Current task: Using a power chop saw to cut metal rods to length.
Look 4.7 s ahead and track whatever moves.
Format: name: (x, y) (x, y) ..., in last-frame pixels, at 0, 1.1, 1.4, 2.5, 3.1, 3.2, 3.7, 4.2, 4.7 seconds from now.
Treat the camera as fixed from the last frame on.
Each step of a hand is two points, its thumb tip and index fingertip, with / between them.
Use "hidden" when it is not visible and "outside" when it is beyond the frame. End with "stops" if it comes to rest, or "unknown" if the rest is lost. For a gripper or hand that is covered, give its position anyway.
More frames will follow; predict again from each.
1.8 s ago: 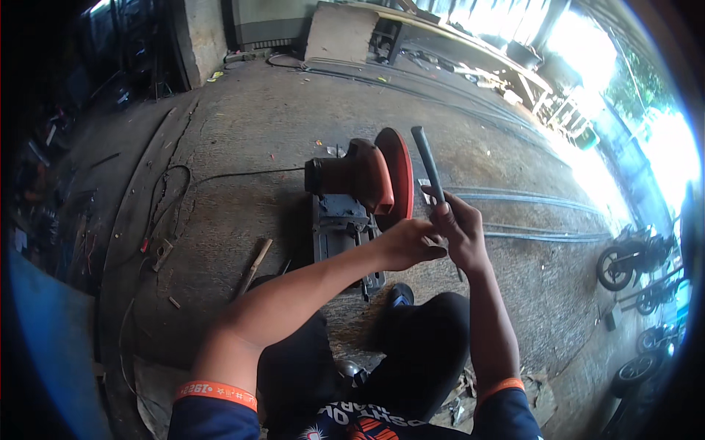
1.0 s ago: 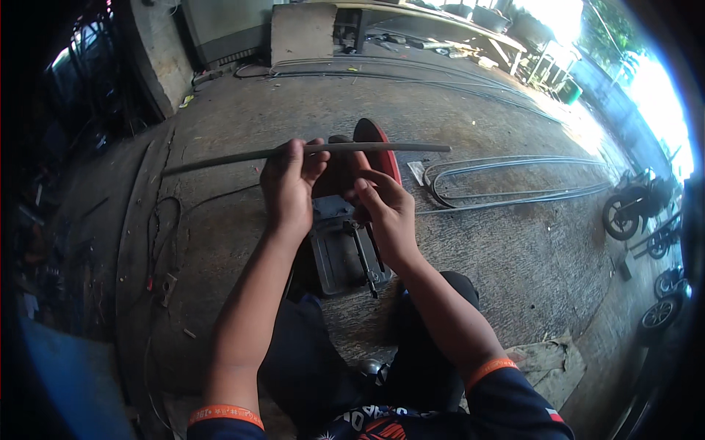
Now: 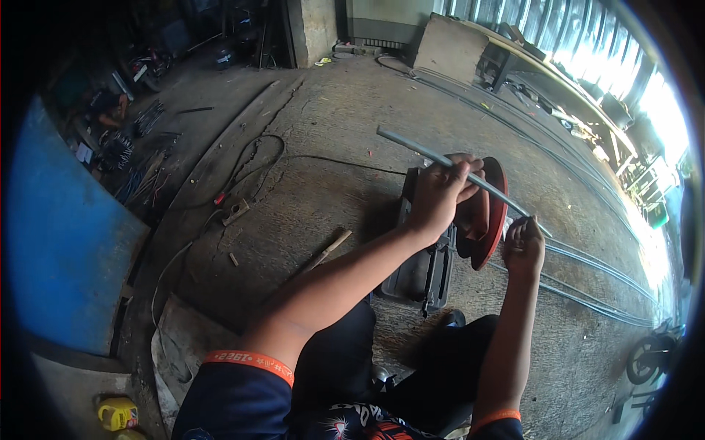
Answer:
short cut steel rod: (468, 176) (199, 251) (221, 300) (233, 318) (237, 319) (237, 320) (236, 326) (236, 326) hidden
metal vise screw with crank handle: (425, 310) hidden hidden hidden hidden hidden hidden (415, 296) (419, 314)
left hand: (464, 163)/(473, 161) (178, 241)/(176, 233) (217, 296)/(216, 296) (236, 325)/(227, 322) (235, 324)/(226, 322) (235, 324)/(226, 322) (255, 308)/(249, 298) (332, 297)/(329, 293) (386, 215)/(369, 220)
right hand: (536, 216)/(531, 218) (236, 266)/(233, 258) (254, 312)/(253, 306) (252, 328)/(250, 324) (251, 327)/(247, 322) (251, 327)/(248, 323) (258, 304)/(256, 301) (415, 295)/(415, 293) (424, 317)/(419, 314)

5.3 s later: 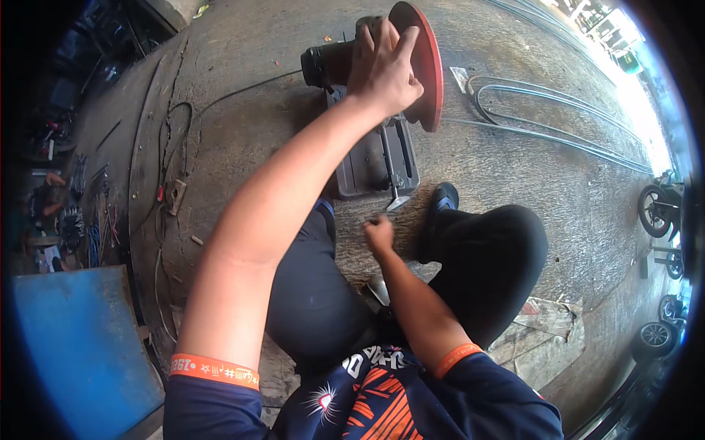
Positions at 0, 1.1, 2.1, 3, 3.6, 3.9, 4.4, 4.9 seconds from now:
left hand: (415, 80)/(420, 46) (399, 94)/(406, 38) (405, 79)/(406, 38) (406, 82)/(406, 39) (403, 58)/(387, 12) (415, 60)/(398, 10) (413, 62)/(393, 8) (406, 60)/(385, 6)
right hand: (367, 222)/(373, 217) (389, 199)/(385, 200) (386, 201)/(393, 202) (396, 199)/(393, 203) (394, 180)/(396, 176) (395, 202)/(395, 203) (374, 221)/(395, 212) (397, 200)/(395, 198)

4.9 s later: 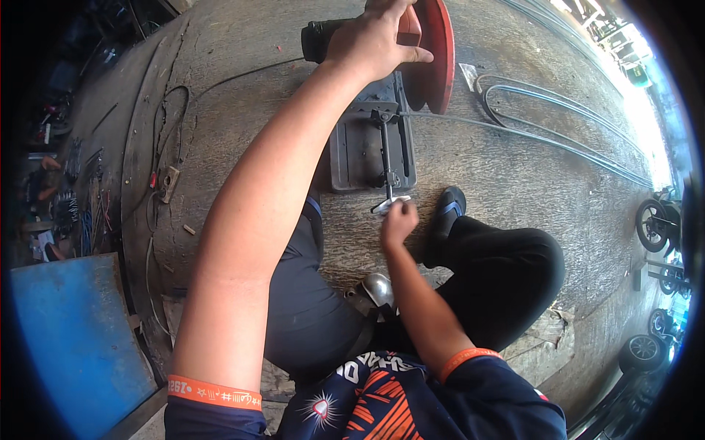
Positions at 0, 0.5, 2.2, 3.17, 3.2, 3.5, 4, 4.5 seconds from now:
short gray steel rod: hidden hidden (323, 99) (323, 99) (323, 99) (323, 99) (293, 120) (319, 55)
long bent steel rod: (520, 132) (507, 116) (468, 110) (430, 118) (431, 117) (414, 118) (423, 115) (423, 115)
left hand: (424, 56)/outside (420, 6)/outside outside (398, 18)/outside (373, 31)/(359, 6) (290, 188)/(286, 181) (286, 205)/(281, 203) (285, 178)/(281, 170)
right hand: (398, 200)/(396, 197) (464, 111)/(457, 109) (399, 133)/(400, 132) (452, 125)/(449, 128) (459, 123)/(456, 125) (445, 127)/(453, 118) (447, 135)/(447, 136) (439, 137)/(440, 138)

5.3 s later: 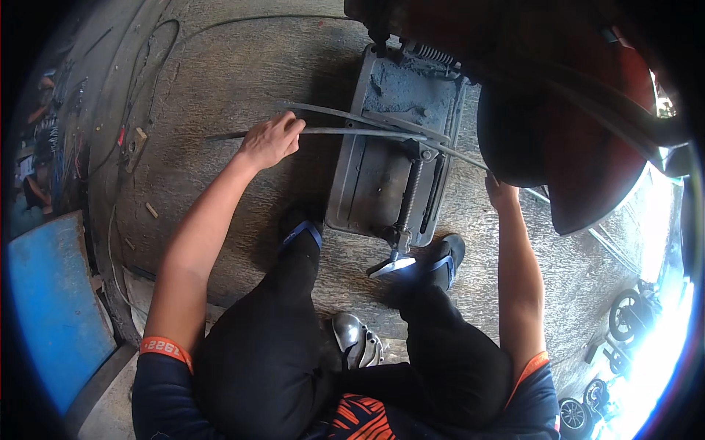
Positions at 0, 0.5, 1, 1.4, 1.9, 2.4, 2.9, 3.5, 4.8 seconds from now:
short gray steel rod: (322, 131) (352, 139) (323, 135) (324, 124) (347, 125) (327, 124) (324, 122) (341, 123) (329, 122)
long bent steel rod: (474, 162) (463, 159) (458, 156) (456, 155) (464, 158) (454, 154) (452, 153) (456, 153) (445, 153)
left hand: (294, 137)/(299, 124) (326, 140)/(327, 130) (286, 123)/(293, 122) (304, 108)/(308, 110) (300, 104)/(303, 108) (288, 104)/(292, 108) (289, 104)/(293, 108) (286, 104)/(289, 110) (273, 106)/(274, 111)
right hand: (491, 172)/(496, 162) (486, 159)/(484, 159) (487, 166)/(489, 163) (490, 165)/(489, 164) (478, 166)/(479, 163) (478, 159)/(478, 159) (480, 160)/(478, 159) (476, 160)/(475, 159) (464, 157)/(465, 161)

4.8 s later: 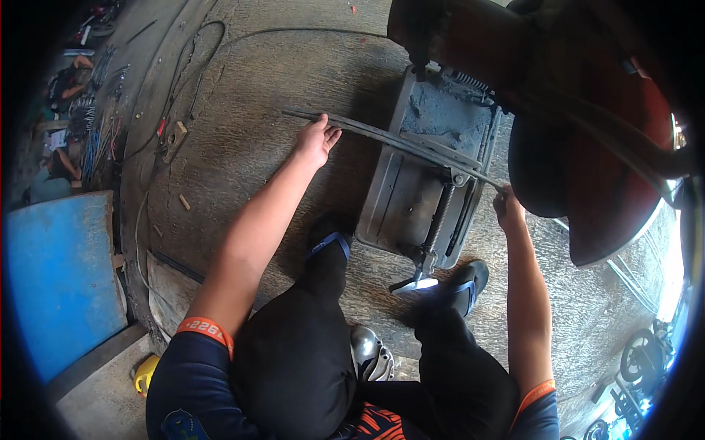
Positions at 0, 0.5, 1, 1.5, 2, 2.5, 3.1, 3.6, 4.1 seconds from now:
short gray steel rod: (380, 139) (383, 138) (393, 141) (392, 138) (379, 132) (334, 117) (332, 113) hidden hidden
long bent steel rod: (488, 179) (490, 180) (590, 259) stops
red chop saw head: (567, 99) (567, 99) (567, 99) (590, 123) (520, 180) (494, 186) (489, 194) (463, 173) (466, 166)
left hand: (324, 114)/(325, 119) (328, 111)/(334, 119) (326, 112)/(330, 114) (327, 110)/(332, 114) (327, 108)/(332, 112) (325, 108)/(330, 109) (328, 103)/(335, 104) (379, 76)/(387, 78) (355, 93)/(365, 94)
right hand: (506, 185)/(506, 190) (509, 188)/(509, 195) (536, 186)/(529, 190) (636, 200)/(642, 147) (515, 279)/(557, 236) (471, 286)/(474, 277) (466, 284)/(469, 269) (462, 288)/(513, 240) (460, 286)/(509, 241)

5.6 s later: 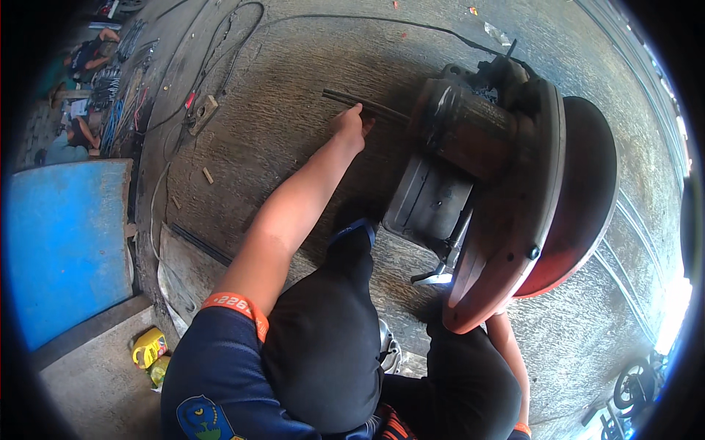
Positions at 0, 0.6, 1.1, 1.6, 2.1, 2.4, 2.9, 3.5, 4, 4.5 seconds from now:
short gray steel rod: (380, 112) (396, 116) (410, 127) (424, 135) (420, 135) (417, 134) (424, 135) (424, 137) (407, 131) (409, 130)
long bent steel rod: (606, 267) (606, 267) (606, 267) (517, 186) (513, 183) (513, 181) (526, 185) (537, 186) stops
red chop saw head: (523, 181) (546, 165) (581, 144) (608, 168) (608, 168) (608, 168) (608, 168) (608, 168) (592, 166) (552, 187)
right hand: (495, 250)/(503, 247) (544, 232)/(556, 222) (584, 245)/(597, 232) (519, 204)/(524, 194) (522, 188)/(530, 186) (523, 188)/(530, 181) (532, 159)/(540, 148) (528, 99)/(539, 85) (627, 137)/(640, 122) (626, 186)/(643, 148)

